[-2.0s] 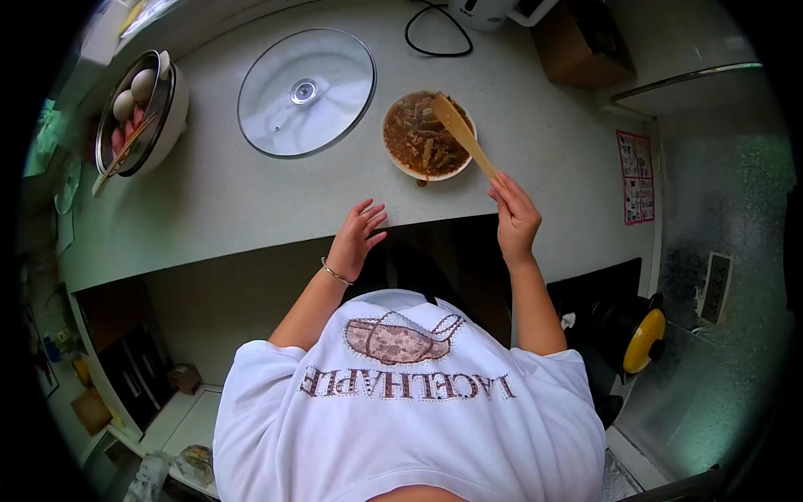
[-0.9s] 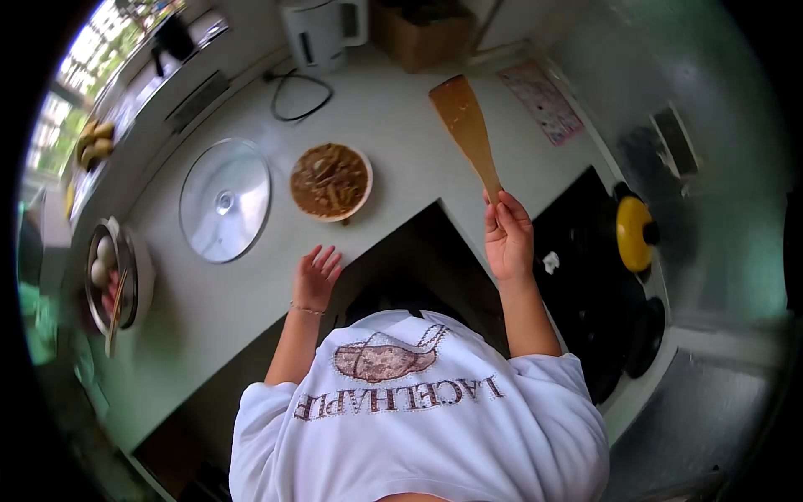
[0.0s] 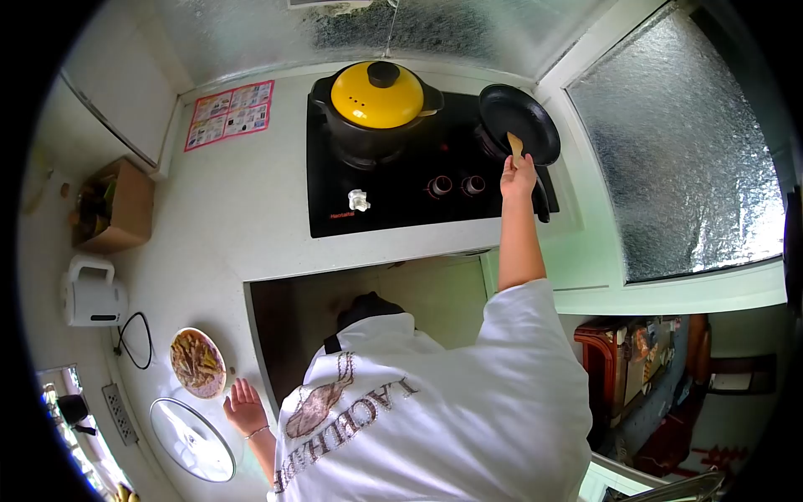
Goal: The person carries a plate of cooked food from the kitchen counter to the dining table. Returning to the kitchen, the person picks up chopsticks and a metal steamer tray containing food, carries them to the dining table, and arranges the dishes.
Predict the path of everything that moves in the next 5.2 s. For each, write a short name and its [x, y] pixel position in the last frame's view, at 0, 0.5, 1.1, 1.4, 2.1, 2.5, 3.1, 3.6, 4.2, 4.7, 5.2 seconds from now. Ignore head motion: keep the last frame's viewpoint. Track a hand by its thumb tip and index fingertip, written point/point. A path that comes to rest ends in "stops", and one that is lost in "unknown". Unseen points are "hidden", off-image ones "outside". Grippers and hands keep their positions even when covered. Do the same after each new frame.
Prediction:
wooden spatula: [516, 151] [469, 185] stops
white bowl of meat and pepper stew: [198, 363] [198, 363] [198, 363] [198, 363] [224, 387] [223, 381] [221, 380] [223, 361] [229, 325] [225, 313] [222, 306]
left hand: [228, 396]/[235, 384] [213, 428]/[215, 415] [231, 465]/[228, 453] [225, 469]/[219, 450] [222, 473]/[216, 454] [218, 463]/[215, 445] [212, 453]/[210, 439] [207, 440]/[209, 427] [205, 410]/[210, 397] [198, 396]/[201, 381] [188, 374]/[188, 361]
right hand: [520, 157]/[526, 154] [324, 287]/[327, 275] [193, 379]/[199, 377] [192, 393]/[200, 396] [190, 399]/[197, 405] [188, 390]/[195, 391] [186, 381]/[193, 385] [186, 363]/[194, 368] [191, 326]/[200, 331] [193, 309]/[199, 315] [194, 301]/[196, 300]

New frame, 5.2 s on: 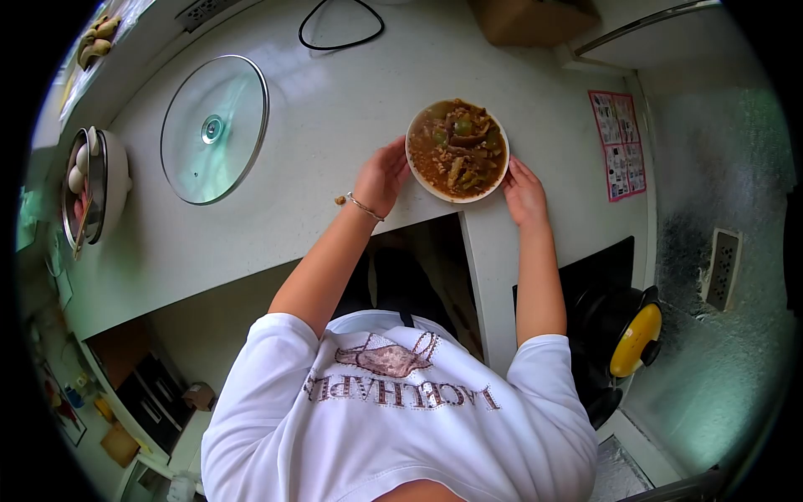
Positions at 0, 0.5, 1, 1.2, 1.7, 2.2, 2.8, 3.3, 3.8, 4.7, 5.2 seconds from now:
white bowl of meat and pepper stew: [457, 151] [469, 149] [470, 149] [469, 146] [493, 155] [561, 258] [546, 407] [502, 463] [464, 500] outside outside
left hand: [393, 147]/[411, 140] [422, 147]/[431, 135] [426, 146]/[432, 135] [427, 143]/[429, 132] [447, 150]/[450, 134] [540, 251]/[548, 235] [555, 413]/[561, 407] [515, 470]/[518, 466] outside/[481, 500] outside outside
right hand: [517, 163]/[509, 156] [525, 163]/[519, 155] [527, 162]/[521, 155] [527, 161]/[522, 153] [562, 182]/[555, 172] [601, 311]/[599, 298] [540, 441]/[543, 434] [488, 486]/[491, 481] outside outside outside

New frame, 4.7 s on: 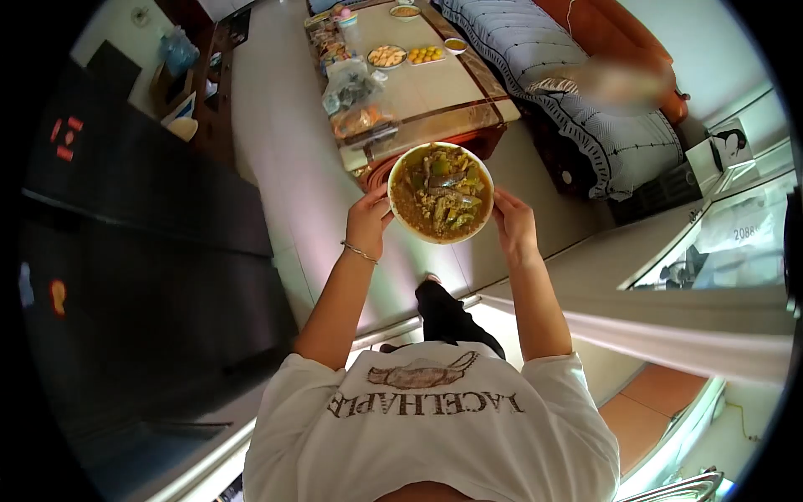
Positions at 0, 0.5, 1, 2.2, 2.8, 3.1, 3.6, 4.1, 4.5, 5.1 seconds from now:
white bowl of meat and pepper stew: [440, 192] [469, 65] [471, 14] outside [439, 10] [435, 20] [432, 31] [430, 31] [437, 28] [437, 28]
left hand: [390, 196]/[392, 183] [430, 67]/[433, 63] [438, 15]/[440, 14] [440, 1]/[436, 2] [427, 18]/[424, 18] [424, 28]/[421, 28] [422, 40]/[419, 41] [418, 42]/[415, 42] [450, 40]/[439, 44] [434, 4]/[443, 11]
right hand: [498, 190]/[491, 187] [516, 75]/[511, 75] [507, 24]/[502, 24] outside [453, 6]/[450, 8] [449, 17]/[446, 19] [446, 27]/[443, 29] [444, 25]/[442, 28] [493, 26]/[491, 29] [519, 4]/[515, 7]

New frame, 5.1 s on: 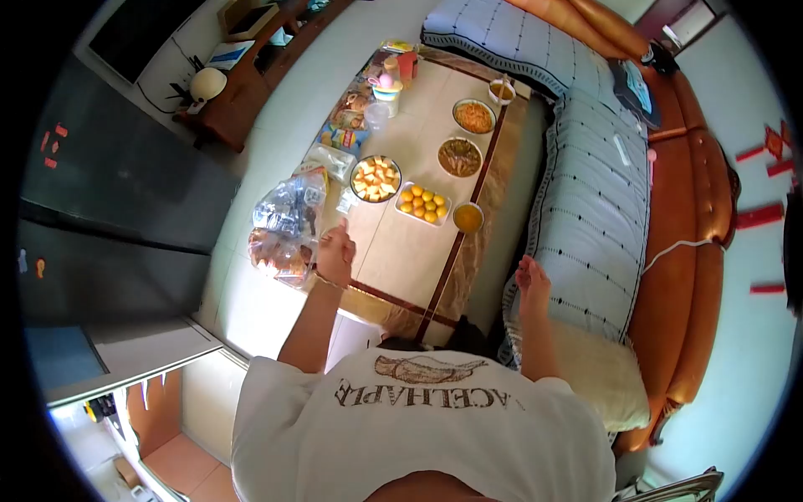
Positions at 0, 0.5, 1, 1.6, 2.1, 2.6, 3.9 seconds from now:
blue-rimmed bowl of shredded carrot and potato: [473, 117] [473, 117] [473, 117] [473, 117] [473, 117] [490, 124] [509, 131]
left hand: [345, 222]/[343, 245] [417, 256]/[432, 279] [430, 300]/[450, 318] [445, 290]/[456, 286] [516, 194]/[512, 196] [491, 187]/[488, 188] [461, 183]/[459, 182]
right hand: [535, 263]/[528, 258] [579, 237]/[574, 236] [594, 252]/[593, 261] [566, 202]/[561, 206] [517, 139]/[514, 142] [509, 133]/[506, 134] [532, 159]/[529, 164]

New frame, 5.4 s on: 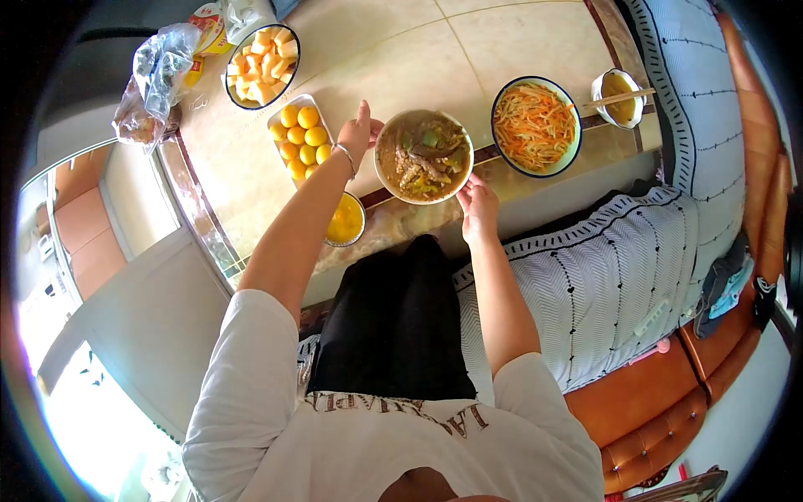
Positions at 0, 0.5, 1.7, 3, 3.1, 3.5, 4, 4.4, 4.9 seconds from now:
white bowl of meat and pepper stew: [424, 156] [426, 161] [438, 188] [438, 188] [438, 188] hidden hidden hidden hidden
blue-rimmed bowl of shredded carrot and potato: [536, 127] [536, 127] [523, 127] [430, 328] [430, 328] hidden hidden hidden hidden
left hand: [366, 101]/[388, 129] [361, 119]/[382, 140] [351, 128]/[370, 144] [173, 375]/[185, 384] [178, 382]/[191, 387] [192, 395]/[189, 386] [159, 362]/[160, 354] [155, 368]/[150, 361] [84, 288]/[84, 284]
right hand: [473, 188]/[465, 172] [482, 179]/[471, 167] [531, 170]/[539, 155] [205, 355]/[219, 364] [197, 353]/[211, 359] [182, 340]/[185, 330] [152, 342]/[154, 337] [124, 335]/[127, 331] [90, 256]/[93, 252]

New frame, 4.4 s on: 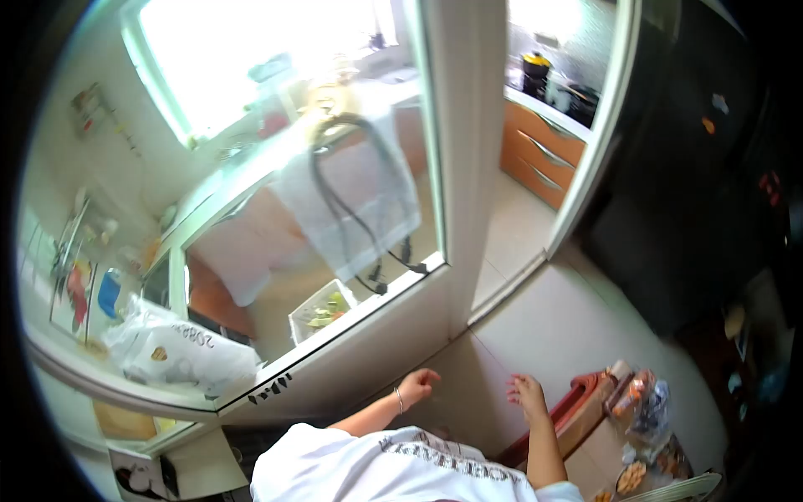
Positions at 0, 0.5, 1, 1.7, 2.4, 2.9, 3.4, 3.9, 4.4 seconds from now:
pair of wooden chopsticks: hidden hidden hidden [347, 79] [347, 79] [347, 79] [348, 80] [348, 69] [318, 80]
left hand: [433, 389]/[441, 378] [560, 282]/[559, 278] [517, 198]/[519, 202] [471, 117]/[471, 122] [400, 100]/[405, 101] [340, 90]/[343, 90] [329, 99]/[333, 99] [351, 72]/[353, 74] [330, 81]/[337, 81]
right hand: [519, 380]/[514, 376] [580, 300]/[576, 299] [580, 197]/[574, 198] [527, 119]/[524, 122] [429, 79]/[426, 82] [361, 74]/[359, 73] [347, 82]/[345, 82] [354, 72]/[351, 72] [350, 67]/[346, 63]

